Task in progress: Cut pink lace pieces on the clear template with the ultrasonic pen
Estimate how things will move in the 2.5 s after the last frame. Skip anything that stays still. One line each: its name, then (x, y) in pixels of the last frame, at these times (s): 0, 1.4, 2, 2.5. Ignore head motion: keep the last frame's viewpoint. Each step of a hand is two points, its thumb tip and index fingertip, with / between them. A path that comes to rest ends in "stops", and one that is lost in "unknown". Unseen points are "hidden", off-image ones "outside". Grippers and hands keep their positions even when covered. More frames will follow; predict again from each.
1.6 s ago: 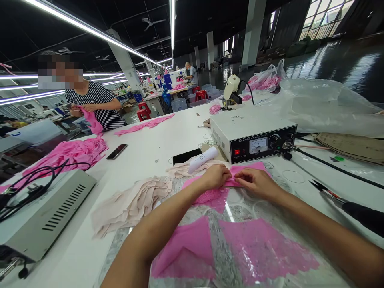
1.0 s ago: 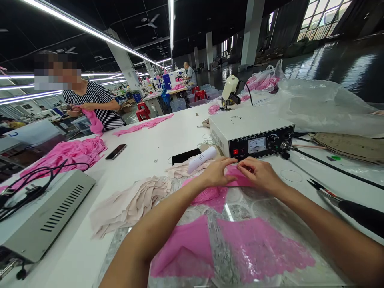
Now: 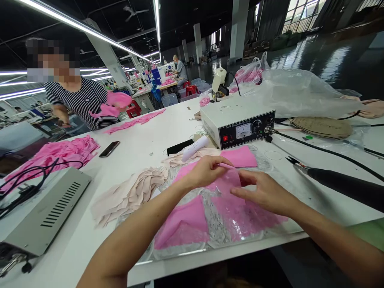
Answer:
sheer pink fabric piece: (229, 182) (250, 213) (256, 210) (256, 210)
left hand: (228, 168)/(231, 170) (230, 210)/(238, 206) (253, 226)/(261, 210) (250, 225)/(260, 208)
right hand: (230, 187)/(233, 188) (283, 207)/(302, 228) (288, 209)/(277, 201) (291, 209)/(280, 200)

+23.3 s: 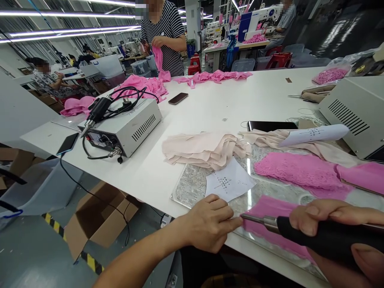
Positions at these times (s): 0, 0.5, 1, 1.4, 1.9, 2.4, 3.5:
black ultrasonic cutting pen: (318, 234) (322, 231) (378, 222) (366, 213) (359, 211) (353, 208) (349, 210)
left hand: (225, 229)/(243, 221) (224, 227)/(242, 221) (272, 231)/(278, 220) (273, 227)/(277, 213) (271, 228)/(276, 210) (271, 227)/(276, 210) (277, 241)/(273, 218)
right hand: (338, 233)/(340, 224) (348, 228)/(342, 218) outside (379, 207)/outside (382, 207)/(383, 195) (378, 205)/(375, 194) (383, 209)/(378, 201)

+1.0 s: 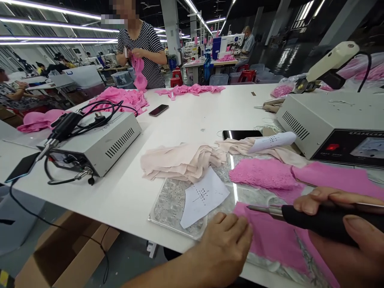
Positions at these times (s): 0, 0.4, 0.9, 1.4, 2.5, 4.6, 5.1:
black ultrasonic cutting pen: (318, 221) (309, 214) (305, 212) (301, 211) (299, 213) (321, 224) (291, 213)
left hand: (247, 241)/(252, 228) (247, 237)/(250, 221) (246, 237)/(249, 218) (246, 236)/(249, 218) (252, 250)/(247, 227) (253, 248)/(248, 223) (246, 254)/(242, 234)
right hand: (332, 217)/(336, 204) (317, 207)/(321, 197) (318, 207)/(318, 196) (316, 205)/(313, 196) (319, 209)/(316, 202) (351, 216)/(342, 205) (313, 207)/(310, 197)

